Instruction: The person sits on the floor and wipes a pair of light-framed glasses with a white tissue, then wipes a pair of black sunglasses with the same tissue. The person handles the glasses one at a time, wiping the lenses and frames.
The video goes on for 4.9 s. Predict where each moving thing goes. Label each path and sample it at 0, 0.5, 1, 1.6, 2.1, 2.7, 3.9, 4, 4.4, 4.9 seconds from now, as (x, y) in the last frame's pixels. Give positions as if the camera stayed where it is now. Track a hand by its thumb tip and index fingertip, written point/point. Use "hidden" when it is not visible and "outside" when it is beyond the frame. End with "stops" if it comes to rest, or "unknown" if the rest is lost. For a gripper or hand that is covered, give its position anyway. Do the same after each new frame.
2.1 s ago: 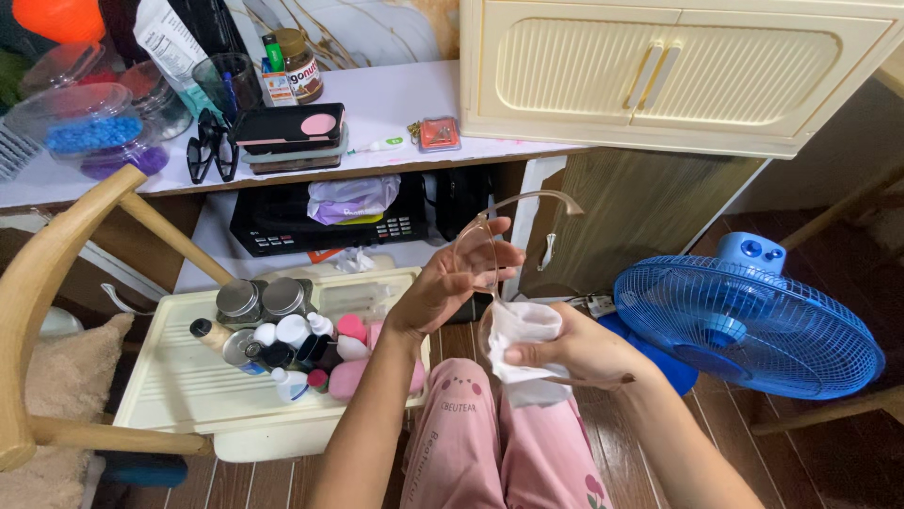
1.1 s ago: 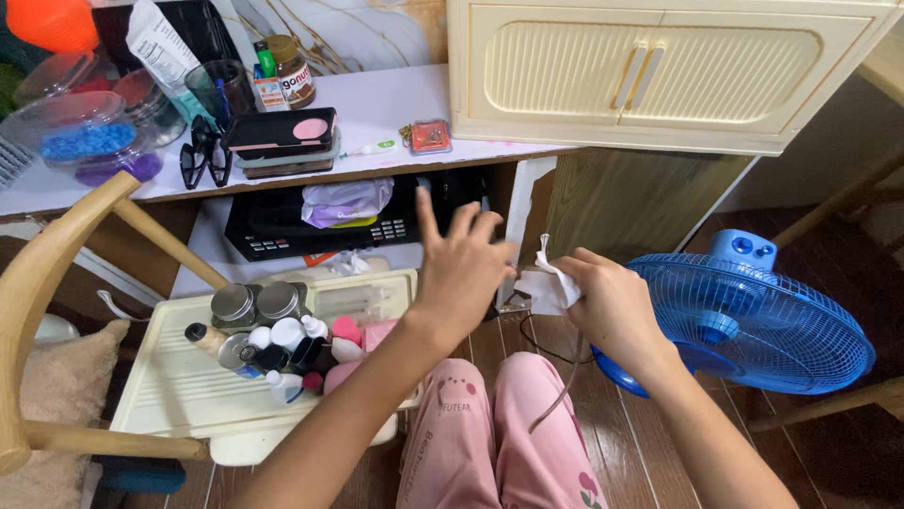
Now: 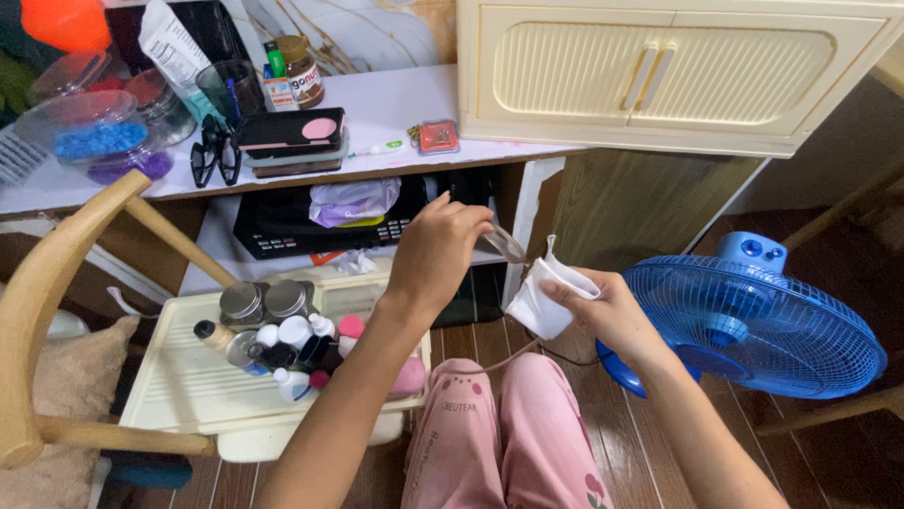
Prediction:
light-framed glasses: (514, 252) (541, 259) (539, 255) (543, 279) (539, 262) (542, 274) (544, 291) (543, 291) (548, 285) (553, 283)
white tissue: (547, 297) (562, 287) (567, 295) (560, 286) (634, 266) (605, 270) (593, 264) (590, 260) (582, 271) (581, 294)
left hand: (487, 226)/(487, 219) (521, 258)/(538, 257) (515, 226)/(515, 221) (531, 269)/(533, 266) (527, 272)/(514, 262) (534, 279)/(530, 285) (543, 299)/(544, 291) (543, 297)/(541, 290) (557, 293)/(544, 293) (551, 307)/(547, 297)
right hand: (545, 285)/(538, 282) (550, 267)/(569, 259) (570, 291)/(581, 279) (578, 295)/(565, 272) (670, 246)/(668, 238) (648, 255)/(621, 237) (589, 260)/(610, 232) (585, 258)/(624, 234) (616, 262)/(606, 250) (579, 290)/(586, 262)

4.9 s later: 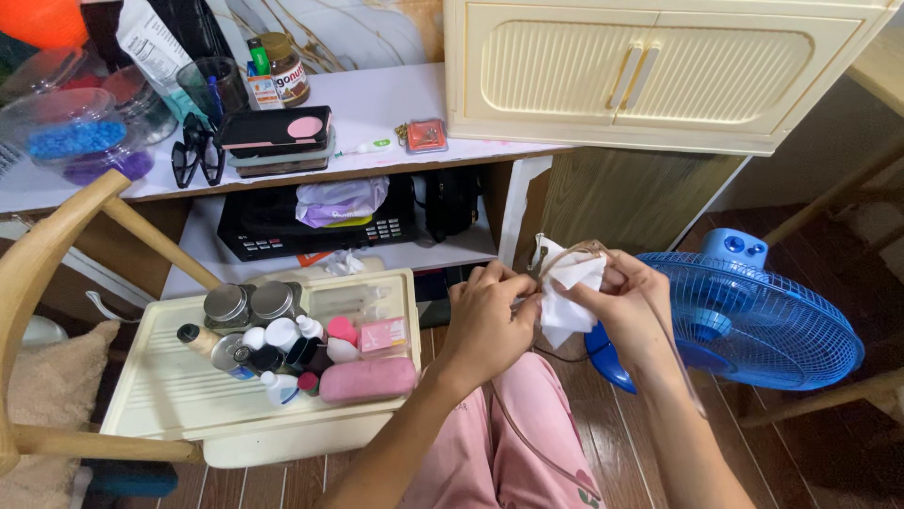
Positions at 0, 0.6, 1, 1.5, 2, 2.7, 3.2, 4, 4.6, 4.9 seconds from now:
light-framed glasses: (540, 280) (526, 279) (521, 276) (523, 276) (530, 280) (539, 277) (539, 268) (526, 249) (521, 234) (521, 227)
white tissue: (568, 290) (559, 266) (553, 273) (562, 288) (570, 264) (567, 280) (579, 278) (569, 277) (543, 245) (564, 236)
left hand: (538, 303)/(535, 294) (531, 286)/(521, 281) (521, 286)/(519, 278) (521, 284)/(512, 283) (531, 290)/(524, 290) (540, 295)/(527, 288) (531, 276)/(521, 278) (498, 230)/(496, 230) (517, 230)/(514, 228) (512, 230)/(496, 228)
right hand: (565, 286)/(572, 258) (571, 250)/(573, 232) (538, 264)/(539, 249) (559, 288)/(552, 270) (572, 255)/(567, 240) (549, 277)/(552, 259) (590, 273)/(593, 255) (572, 284)/(558, 265) (572, 267)/(553, 225) (589, 255)/(580, 206)

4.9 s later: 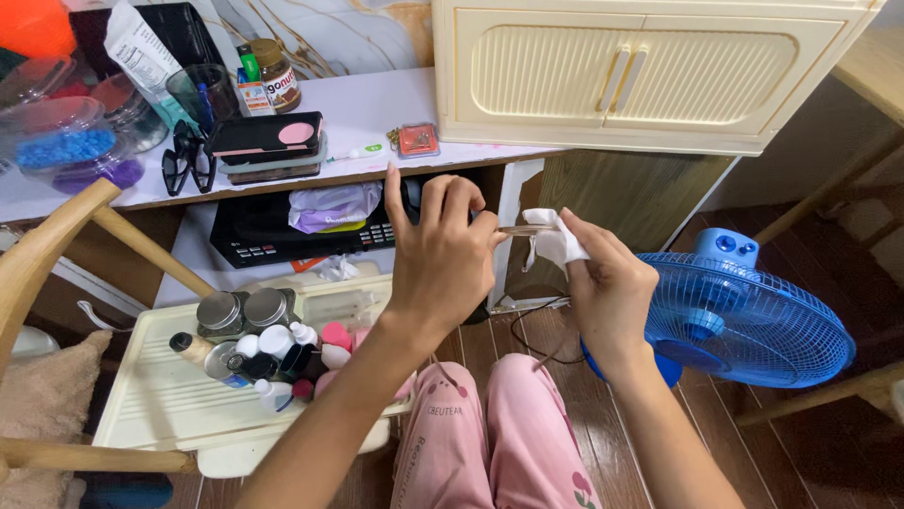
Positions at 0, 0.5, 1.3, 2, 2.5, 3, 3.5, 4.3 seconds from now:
light-framed glasses: (511, 230) (502, 237) (475, 222) (486, 228) (517, 254) (485, 227) (475, 224) (521, 258)
white tissue: (554, 239) (561, 267) (563, 305) (581, 311) (594, 284) (580, 327) (564, 335) (533, 282)
left hand: (502, 234)/(486, 232) (487, 244)/(480, 245) (465, 231)/(455, 234) (475, 241)/(467, 238) (507, 261)/(501, 254) (476, 238)/(467, 235) (469, 233)/(456, 230) (518, 273)/(511, 267)
right hand: (579, 257)/(568, 209) (572, 237)/(560, 245) (568, 290)/(558, 309) (578, 302)/(568, 307) (594, 265)/(582, 273) (573, 306)/(562, 313) (574, 309)/(547, 314) (537, 268)/(525, 266)

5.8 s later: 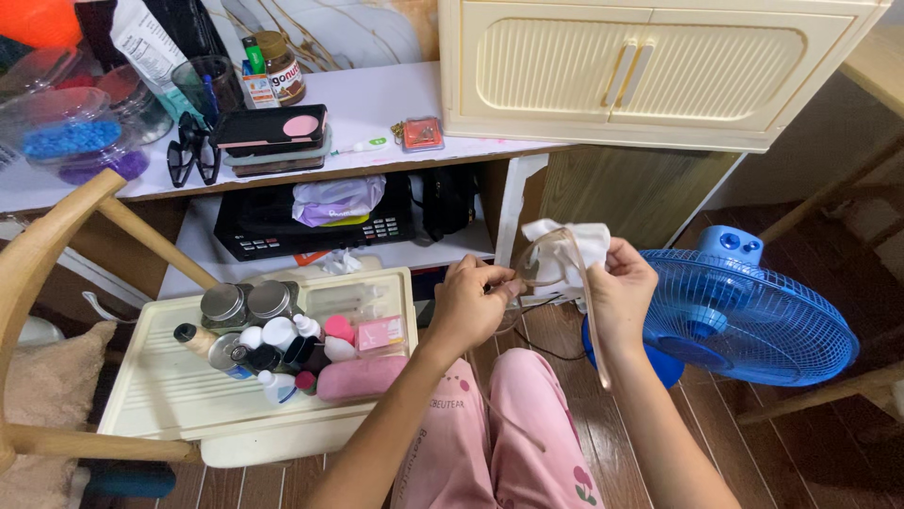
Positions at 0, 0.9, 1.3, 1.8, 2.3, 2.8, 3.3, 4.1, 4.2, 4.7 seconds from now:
light-framed glasses: (525, 277) (534, 264) (528, 262) (535, 268) (541, 279) (535, 283) (514, 262) (514, 236) (524, 242) (522, 242)
white tissue: (565, 257) (553, 271) (555, 270) (572, 256) (567, 260) (558, 256) (558, 288) (532, 281) (529, 287) (529, 291)
left hand: (519, 286)/(513, 279) (526, 274)/(526, 262) (522, 270)/(520, 262) (527, 281)/(526, 276) (536, 292)/(534, 291) (522, 283)/(519, 285) (501, 261)/(503, 271) (505, 241)/(515, 241) (513, 241)/(523, 241) (514, 241)/(515, 245)
right hand: (584, 255)/(585, 246) (557, 274)/(547, 263) (565, 277)/(561, 264) (586, 264)/(588, 249) (592, 261)/(592, 234) (584, 277)/(583, 254) (597, 306)/(591, 289) (533, 293)/(528, 284) (523, 299)/(521, 277) (515, 296)/(516, 276)

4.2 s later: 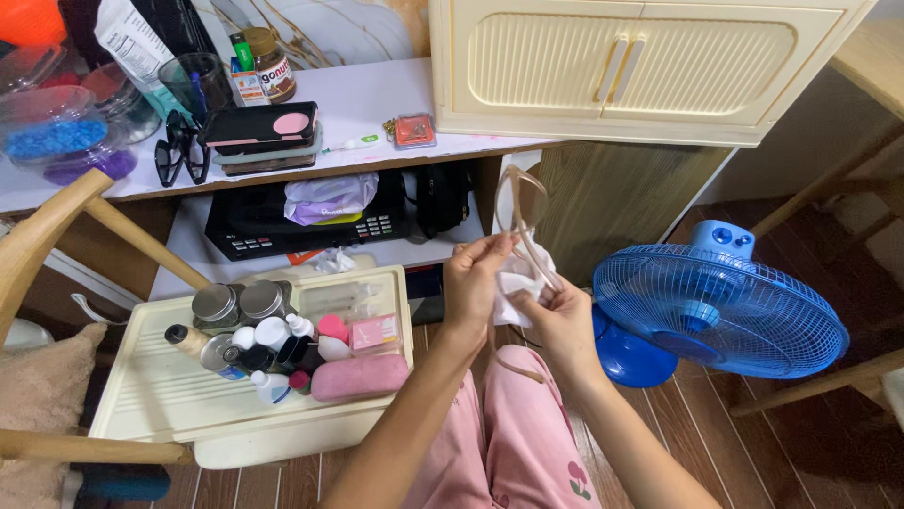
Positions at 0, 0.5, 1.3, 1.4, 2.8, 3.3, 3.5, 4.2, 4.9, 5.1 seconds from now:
light-framed glasses: (517, 238) (515, 237) (468, 233) (471, 235) (497, 207) (502, 217) (510, 229) (500, 225) (463, 205) (465, 201)
white tissue: (523, 283) (522, 287) (538, 259) (526, 254) (548, 244) (562, 236) (551, 239) (553, 260) (537, 294) (523, 312)
left hand: (505, 237)/(515, 237) (506, 236)/(508, 241) (461, 227)/(474, 230) (464, 228)/(478, 232) (488, 236)/(484, 221) (457, 205)/(455, 198) (499, 239)/(494, 218) (479, 224)/(476, 231) (468, 217)/(456, 221) (471, 212)/(459, 215)
right hand: (517, 295)/(514, 273) (509, 292)/(509, 272) (551, 266)/(544, 253) (538, 263)/(531, 251) (552, 254)/(557, 245) (566, 256)/(573, 238) (559, 264)/(562, 233) (562, 250)/(547, 250) (550, 288)/(534, 291) (532, 308)/(524, 303)

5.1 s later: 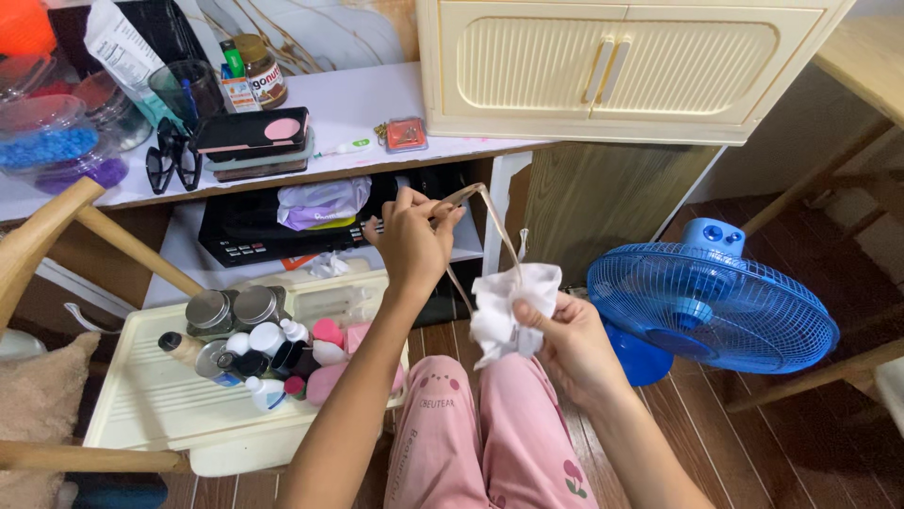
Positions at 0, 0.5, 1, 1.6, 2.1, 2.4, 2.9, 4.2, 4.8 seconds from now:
light-framed glasses: (455, 201) (459, 239) (487, 244) (518, 273) (521, 295) (504, 289) (474, 234) (467, 244) (462, 249)
white tissue: (513, 310) (546, 293) (518, 294) (538, 298) (553, 252) (523, 255) (493, 270) (518, 289) (525, 266)
left hand: (461, 212)/(450, 215) (477, 233)/(481, 232) (496, 244)/(497, 247) (529, 269)/(528, 280) (535, 304)/(545, 298) (517, 284)/(527, 275) (483, 239)/(484, 246) (480, 232)/(478, 247) (470, 247)/(452, 254)
right hand: (522, 305)/(514, 301) (560, 294)/(553, 280) (533, 300)/(525, 293) (537, 288)/(546, 281) (558, 229)/(563, 226) (540, 236)/(536, 233) (505, 265)/(496, 256) (516, 280)/(523, 273) (528, 290)/(521, 224)

